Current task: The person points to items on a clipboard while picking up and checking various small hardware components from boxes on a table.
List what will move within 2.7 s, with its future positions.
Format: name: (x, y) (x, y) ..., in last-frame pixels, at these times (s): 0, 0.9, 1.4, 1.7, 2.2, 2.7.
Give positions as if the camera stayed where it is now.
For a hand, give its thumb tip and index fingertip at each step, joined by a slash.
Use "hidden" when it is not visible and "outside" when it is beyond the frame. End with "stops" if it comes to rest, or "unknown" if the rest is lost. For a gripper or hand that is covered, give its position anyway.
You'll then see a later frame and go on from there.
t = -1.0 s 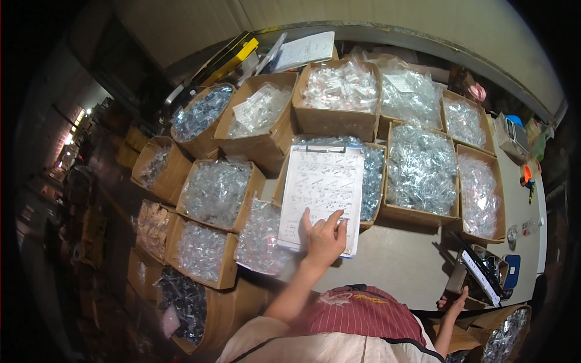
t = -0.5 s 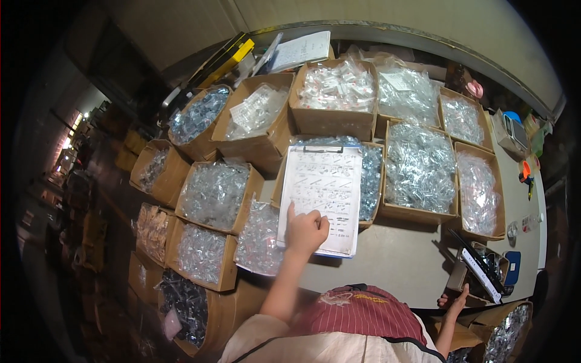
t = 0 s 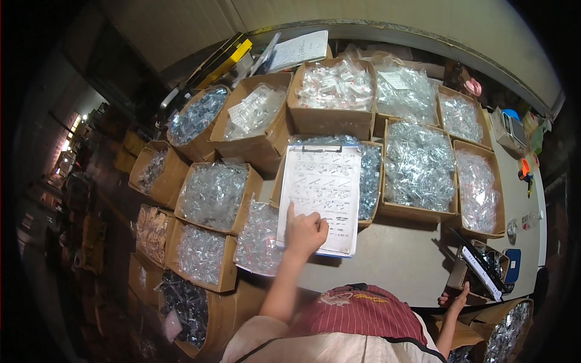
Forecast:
left hand: (323, 221)/(318, 227) (335, 224)/(329, 231) (352, 232)/(346, 239) (353, 233)/(348, 239) (348, 253)/(345, 261) (312, 241)/(319, 237)
right hand: (470, 282)/(453, 290) (469, 283)/(453, 290) (469, 283)/(453, 289) (469, 283)/(452, 290) (466, 284)/(448, 292) (459, 282)/(453, 278)

